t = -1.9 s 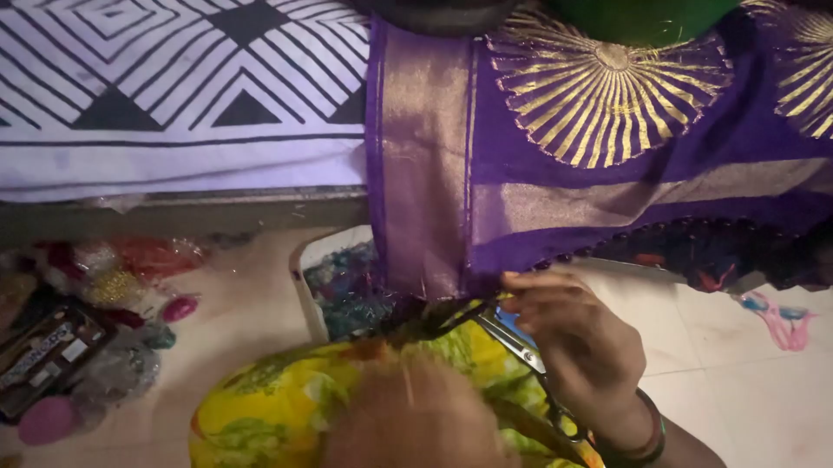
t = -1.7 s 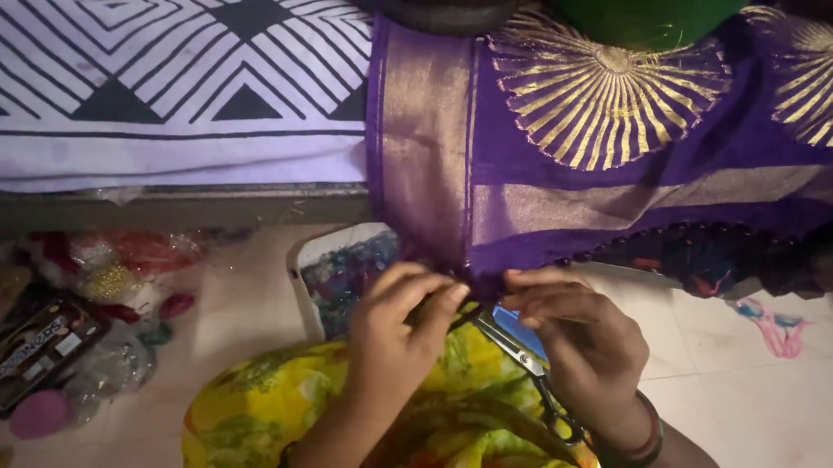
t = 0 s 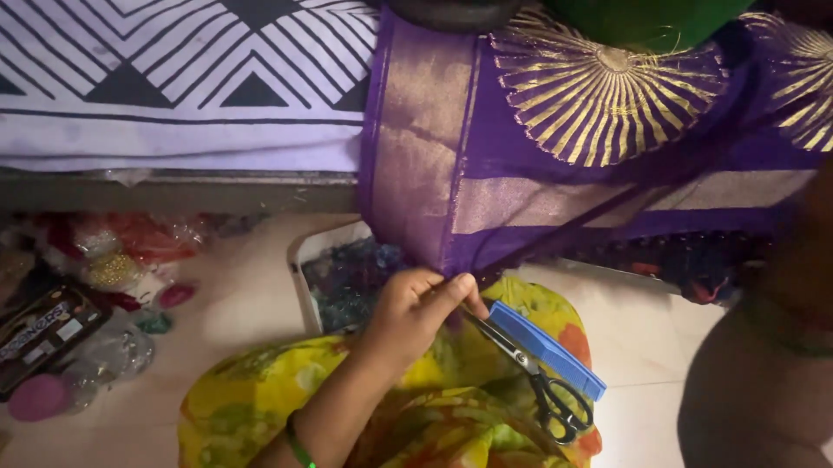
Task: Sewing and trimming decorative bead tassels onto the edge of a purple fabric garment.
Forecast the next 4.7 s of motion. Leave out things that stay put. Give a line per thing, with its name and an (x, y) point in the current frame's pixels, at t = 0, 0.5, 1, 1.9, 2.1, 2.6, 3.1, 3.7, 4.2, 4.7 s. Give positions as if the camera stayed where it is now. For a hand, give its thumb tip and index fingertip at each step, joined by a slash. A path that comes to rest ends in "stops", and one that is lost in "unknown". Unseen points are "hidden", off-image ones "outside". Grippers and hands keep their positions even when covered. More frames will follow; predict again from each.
purple saree with gold motifs: (566, 156) (561, 156) (561, 146) (563, 135) (561, 133) (565, 139) (558, 138) (564, 138) stops
dark purple thread bundle: (618, 202) (646, 215) (591, 329) (437, 303) (452, 336) (471, 335) (445, 325) (449, 327) (440, 328) (466, 335)
left hand: (468, 283)/(478, 305) (450, 278)/(461, 286) (452, 280)/(459, 279) (431, 260)/(427, 252) (456, 246)/(459, 250) (434, 265)/(443, 250) (437, 264)/(454, 269) (459, 255)/(466, 256) (446, 281)/(430, 268) (459, 266)/(465, 265)

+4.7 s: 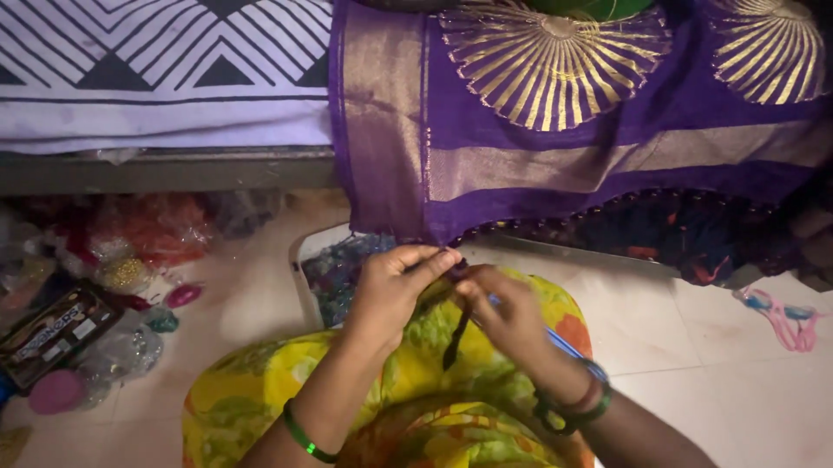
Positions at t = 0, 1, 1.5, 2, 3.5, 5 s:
purple saree with gold motifs: (547, 124) (534, 127) (553, 122) (540, 120) (527, 135) (550, 108)
dark purple thread bundle: (459, 325) (431, 320) (441, 311) (443, 313) (430, 326) hidden
thin gold thread: hidden (573, 91) (501, 174) (466, 264) (444, 271) (423, 249)
left hand: (450, 256)/(457, 255) (450, 260)/(451, 255) (451, 256)/(456, 259) (444, 254)/(458, 253) (434, 251)/(449, 251) (409, 244)/(404, 234)
right hand: (468, 283)/(464, 283) (557, 95)/(566, 88) (493, 241)/(482, 245) (529, 296)/(525, 297) (448, 298)/(458, 269) (409, 217)/(406, 209)

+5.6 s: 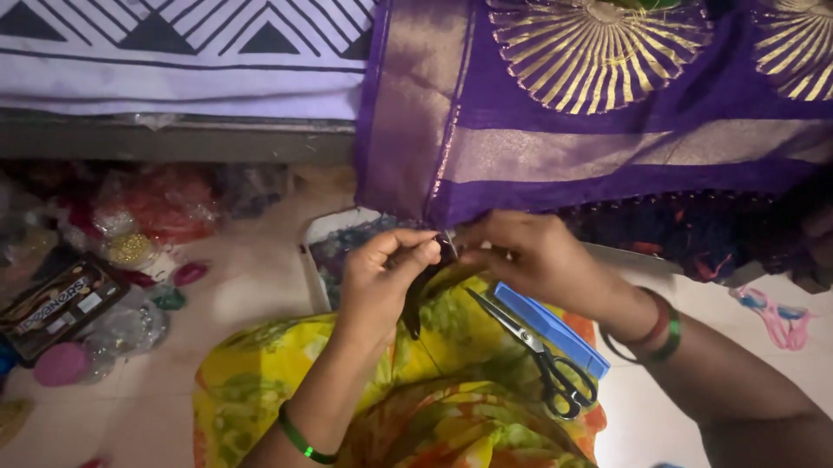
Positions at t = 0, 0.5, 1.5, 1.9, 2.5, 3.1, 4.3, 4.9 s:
dark purple thread bundle: (415, 296) (408, 302) (411, 296) (423, 291) (439, 284) (447, 272) (451, 273) (442, 271)
left hand: (432, 248)/(435, 236) (422, 245)/(422, 233) (426, 247)/(426, 236) (415, 247)/(420, 236) (446, 253)/(432, 242) (442, 243)/(435, 241) (444, 255)/(443, 248) (458, 266)/(459, 255)
right hand: (467, 260)/(461, 237) (464, 272)/(434, 262) (476, 268)/(451, 257) (426, 218)/(415, 205) (460, 237)/(453, 239) (459, 239)/(455, 237) (469, 257)/(460, 236) (469, 239)/(471, 234)

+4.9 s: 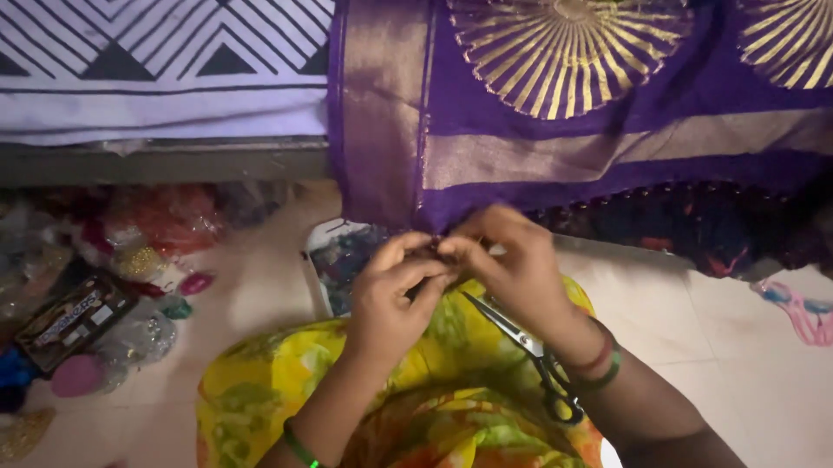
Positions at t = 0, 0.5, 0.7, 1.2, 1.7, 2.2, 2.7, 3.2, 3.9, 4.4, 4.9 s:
purple saree with gold motifs: (547, 114) (542, 114) (541, 112) (548, 114) (549, 109) (546, 110) (553, 115) (547, 116) (521, 121) (514, 116) (535, 108)
dark purple thread bundle: (423, 279) (429, 286) (425, 288) (426, 289) (419, 286) (409, 268) (432, 296) (431, 301) (448, 284) (424, 292) (413, 291)
black-handled scissors: (536, 352) (536, 352) (536, 352) (536, 352) (536, 352) (536, 352) (536, 352) (544, 350) (554, 348) (569, 390) (529, 305)
thin gold thread: hidden (429, 243) (427, 242) (445, 240) (448, 243) (451, 246) (454, 249) (441, 244) (426, 204) (414, 218) (411, 235)
left hand: (440, 273)/(440, 262) (399, 252)/(408, 231) (410, 246)/(402, 246) (412, 233)/(408, 241) (426, 246)/(422, 243) (422, 252)/(415, 246) (420, 245)/(416, 246) (435, 275)/(431, 273) (422, 223)/(418, 219) (403, 234)/(396, 232) (399, 245)/(396, 250)
right hand: (449, 245)/(451, 240) (450, 254)/(446, 249) (460, 256)/(442, 245) (477, 254)/(455, 239) (451, 244)/(441, 221) (450, 251)/(437, 236) (476, 244)/(481, 240) (451, 293)/(449, 286) (564, 413)/(566, 366) (585, 426)/(577, 411) (570, 366)/(571, 354)

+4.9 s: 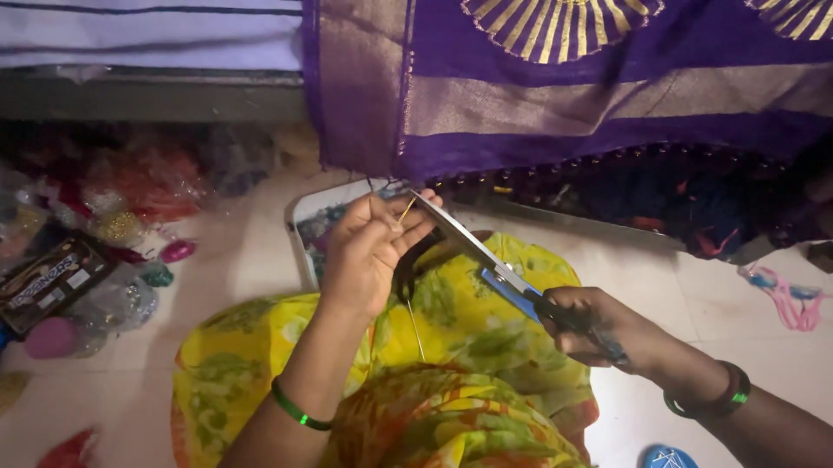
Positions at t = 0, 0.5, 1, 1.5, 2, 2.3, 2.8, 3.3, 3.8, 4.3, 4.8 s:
purple saree with gold motifs: (534, 88) (532, 78) (537, 85) (547, 84) (533, 98) (533, 98) (533, 98) (533, 98) (553, 101) (533, 100) (541, 96)
dark purple thread bundle: (406, 266) (405, 221) (414, 236) (416, 240) (374, 276) (355, 342) (340, 358) (446, 231) (458, 255) (441, 282) (425, 255)
black-handled scissors: (521, 286) (575, 263) (546, 230) (526, 223) (534, 270) (524, 385) stops
left hand: (393, 221)/(390, 225) (420, 172)/(420, 162) (417, 205)/(427, 201) (417, 213)/(429, 215) (377, 251)/(390, 254) (351, 394)/(364, 407) (309, 410)/(324, 419) (393, 219)/(379, 184) (436, 198)/(447, 199) (399, 190)/(404, 191) (399, 200)/(404, 198)
right hand: (560, 347)/(561, 338) (595, 329)/(603, 309) (564, 298)/(569, 236) (543, 291)/(552, 235) (569, 316)/(563, 286) (537, 388)/(524, 376) (358, 306)/(321, 309) (462, 231)/(458, 222) (469, 269)/(465, 264) (474, 276)/(499, 225) (456, 254)/(452, 240)

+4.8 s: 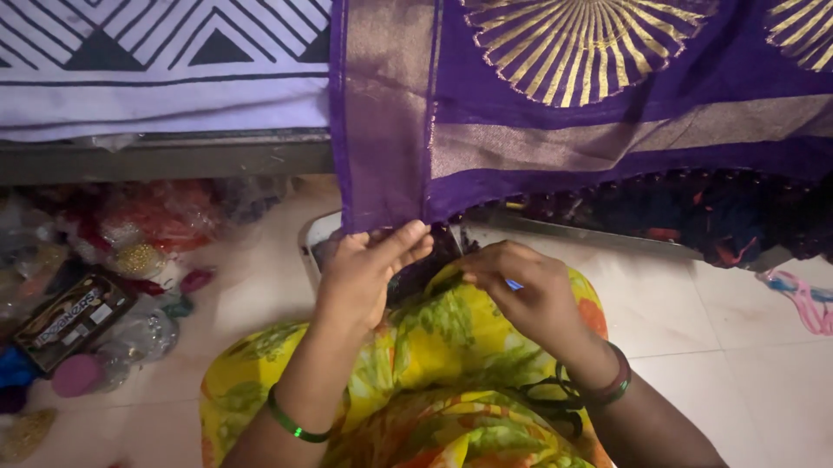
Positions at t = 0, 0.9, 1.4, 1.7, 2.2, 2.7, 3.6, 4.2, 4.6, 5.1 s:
dark purple thread bundle: (440, 279) (448, 268) (447, 269) (447, 271) (442, 269) (433, 284) (422, 282) (435, 273) (438, 267) (565, 154)
long sewing needle: hidden (426, 242) (425, 245) (426, 247) (424, 245) (416, 252) (450, 248) (576, 163) (667, 101) (782, 23)
left hand: (411, 224)/(416, 221) (413, 259)/(413, 253) (412, 260)/(410, 258) (413, 261)/(410, 260) (414, 262)/(410, 259) (422, 266)/(415, 269) (416, 243)/(444, 230) (440, 239)/(454, 248) (442, 223)/(457, 239) (421, 248)/(429, 259)
right hand: (471, 277)/(467, 264) (478, 245)/(455, 233) (478, 247)/(454, 231) (475, 247)/(452, 231) (473, 247)/(447, 230) (459, 262)/(438, 248) (472, 241)/(477, 233) (500, 233)/(499, 232) (512, 216)/(517, 221) outside/(829, 18)

